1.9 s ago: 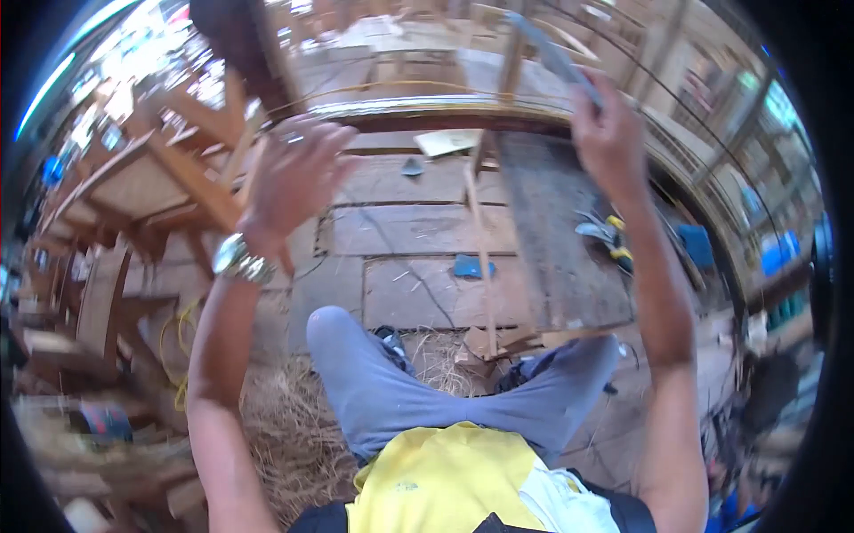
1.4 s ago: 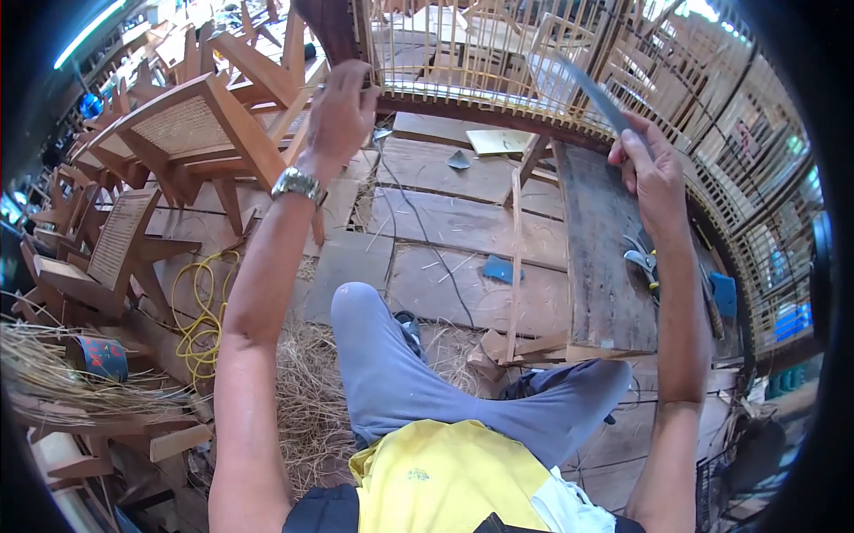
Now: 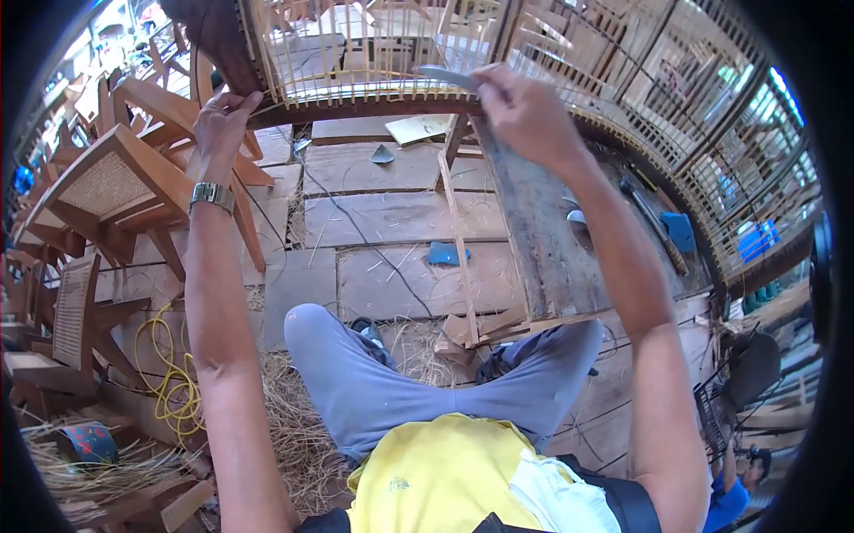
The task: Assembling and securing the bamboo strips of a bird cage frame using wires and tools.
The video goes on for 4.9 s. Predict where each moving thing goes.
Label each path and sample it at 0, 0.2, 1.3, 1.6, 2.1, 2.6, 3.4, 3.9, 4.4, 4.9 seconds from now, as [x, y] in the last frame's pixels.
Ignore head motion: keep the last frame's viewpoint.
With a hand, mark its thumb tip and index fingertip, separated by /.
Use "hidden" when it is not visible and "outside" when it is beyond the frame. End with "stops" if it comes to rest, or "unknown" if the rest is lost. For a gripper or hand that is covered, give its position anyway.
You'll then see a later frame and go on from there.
long gray metal knife: [454, 79] [426, 85] [403, 21] [372, 23] [325, 81] [430, 6] [428, 37] [383, 52] [394, 34] [362, 57]
left hand: [260, 93]/[244, 107] [263, 95]/[247, 106] [263, 97]/[250, 105] [264, 96]/[251, 105] [268, 98]/[256, 108] [259, 110]/[241, 98] [347, 111]/[332, 83] [290, 100]/[284, 80] [265, 100]/[267, 89] [268, 101]/[268, 90]
right hand: [486, 88]/[476, 76] [469, 82]/[460, 67] [423, 46]/[413, 33] [394, 40]/[381, 25] [354, 80]/[348, 76] [447, 16]/[441, 0] [431, 75]/[419, 61] [411, 68]/[403, 51] [414, 60]/[404, 41] [393, 70]/[382, 57]

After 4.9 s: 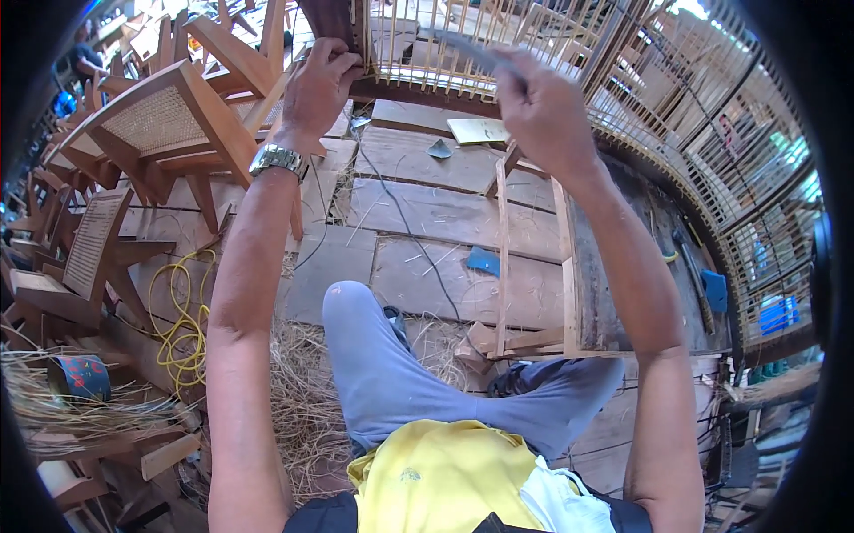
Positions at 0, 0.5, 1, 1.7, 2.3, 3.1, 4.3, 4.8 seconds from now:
long gray metal knife: [472, 52] [446, 62] [422, 53] [559, 20] [529, 90] [481, 42] [579, 83] [567, 84]
left hand: [355, 70]/[356, 59] [348, 69]/[356, 59] [355, 68]/[358, 60] [375, 71]/[374, 52] [444, 104]/[427, 64] [327, 389]/[313, 384] [386, 292]/[353, 282] [368, 288]/[347, 281]
right hand: [502, 74]/[491, 58] [473, 74]/[466, 58] [449, 78]/[440, 66] [557, 41]/[542, 25] [562, 91]/[552, 77] [510, 61]/[501, 56] [604, 87]/[599, 74] [590, 102]/[583, 95]

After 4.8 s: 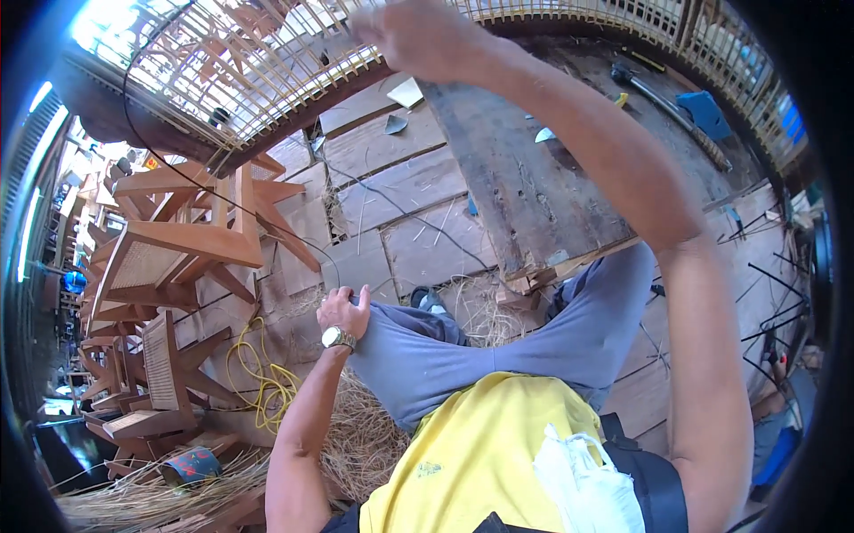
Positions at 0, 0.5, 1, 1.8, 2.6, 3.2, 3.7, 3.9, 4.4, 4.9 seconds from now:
long gray metal knife: [342, 35] [334, 11] hidden hidden [405, 4] outside outside outside outside [564, 2]
left hand: [365, 290]/[350, 293] [362, 292]/[349, 296] [363, 289]/[351, 294] [363, 289]/[352, 294] [364, 289]/[353, 293] [362, 289]/[352, 295] [347, 256]/[341, 254] [395, 139]/[378, 121] [480, 31]/[464, 0] [473, 34]/[459, 6]
right hand: [374, 28]/[371, 25] outside [355, 4]/[362, 8] outside [448, 4]/outside outside outside outside outside outside

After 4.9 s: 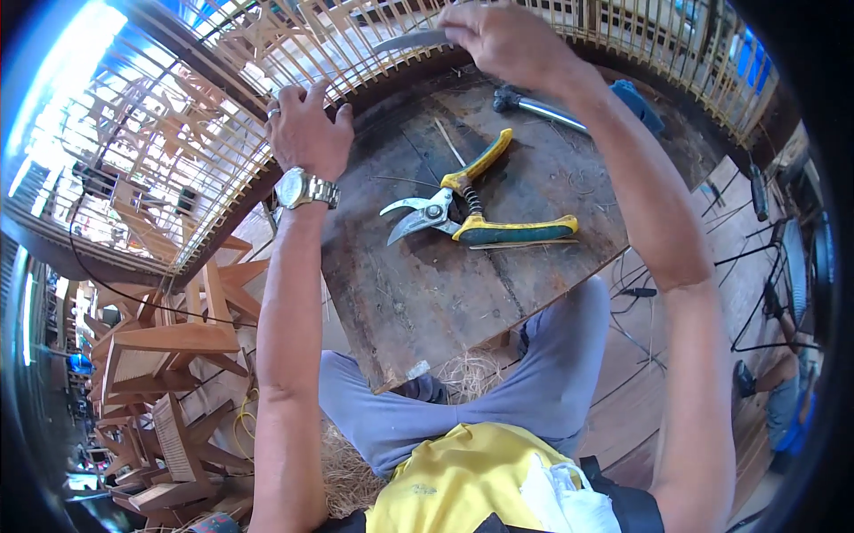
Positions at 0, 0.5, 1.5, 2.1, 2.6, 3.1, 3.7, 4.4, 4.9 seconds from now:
long gray metal knife: [411, 41] [395, 37] [358, 72] [312, 97] [292, 93] [262, 85] [262, 100] [298, 122] outside
left hand: [344, 109]/[323, 84] [343, 119]/[327, 84] [362, 162]/[330, 146] [372, 161]/[337, 144] stops
right hand: [449, 10]/[441, 2] [426, 52]/[417, 37] [391, 59]/[391, 54] [338, 76]/[331, 60] [313, 93]/[309, 81] [300, 91]/[295, 73] [291, 108]/[294, 99] [321, 89]/[321, 79] [376, 25]/[371, 8]

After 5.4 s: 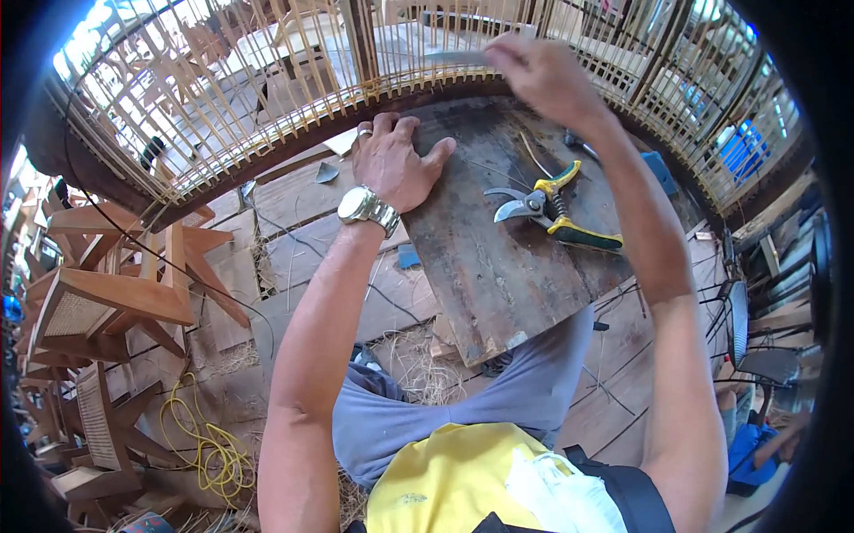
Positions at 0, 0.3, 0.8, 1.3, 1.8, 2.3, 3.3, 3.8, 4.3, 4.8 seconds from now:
long gray metal knife: [460, 59] [480, 11] [542, 48] [585, 71] [601, 83] [612, 45] [572, 51] [545, 73] [530, 47] [628, 55]
left hand: [449, 144]/[407, 121] [444, 146]/[408, 121] [441, 144]/[405, 123] [443, 138]/[406, 119] [524, 92]/[518, 61] [518, 100]/[506, 76] [519, 109]/[503, 87] [547, 123]/[516, 120] [554, 125]/[518, 120] [546, 126]/[517, 113]
right hand: [497, 44]/[491, 29] [506, 40]/[500, 28] [571, 57]/[565, 42] [615, 78]/[611, 71] [632, 90]/[626, 85] [633, 82]/[627, 76] [595, 69]/[593, 59] [577, 72]/[573, 63] [563, 64]/[558, 49] [630, 83]/[628, 78]

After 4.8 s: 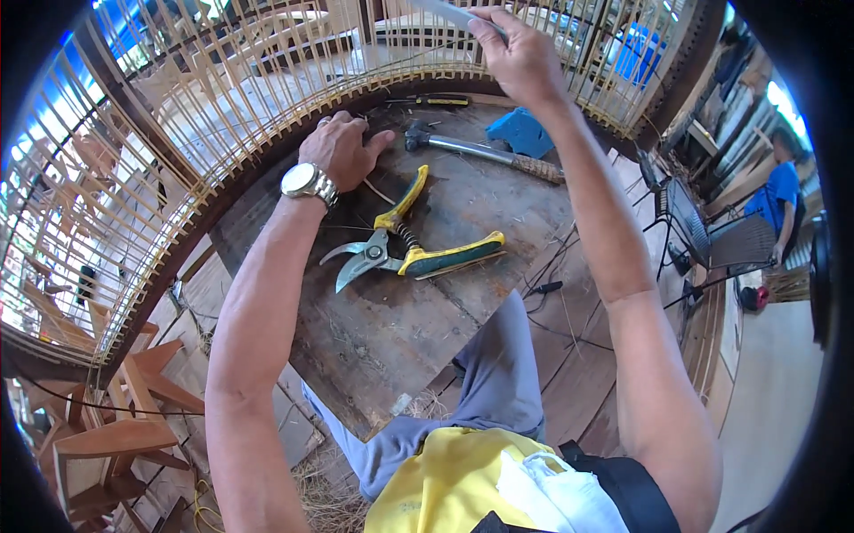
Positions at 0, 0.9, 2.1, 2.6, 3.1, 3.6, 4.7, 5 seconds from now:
long gray metal knife: [451, 13] [496, 41] [646, 66] [676, 67] [623, 59] [552, 59] [575, 77] [608, 82]
left hand: [390, 136]/[360, 133] [386, 142]/[359, 134] [393, 95]/[370, 45] [391, 70]/[370, 25] [466, 91]/[440, 54] [468, 82]/[443, 47] [452, 93]/[441, 51] [447, 95]/[440, 46]
right hand: [463, 43]/[462, 38] [537, 41]/[534, 34] [672, 76]/[680, 81] [701, 94]/[701, 80] [620, 103]/[615, 124] [582, 81]/[575, 67] [600, 96]/[597, 82] [629, 112]/[626, 101]

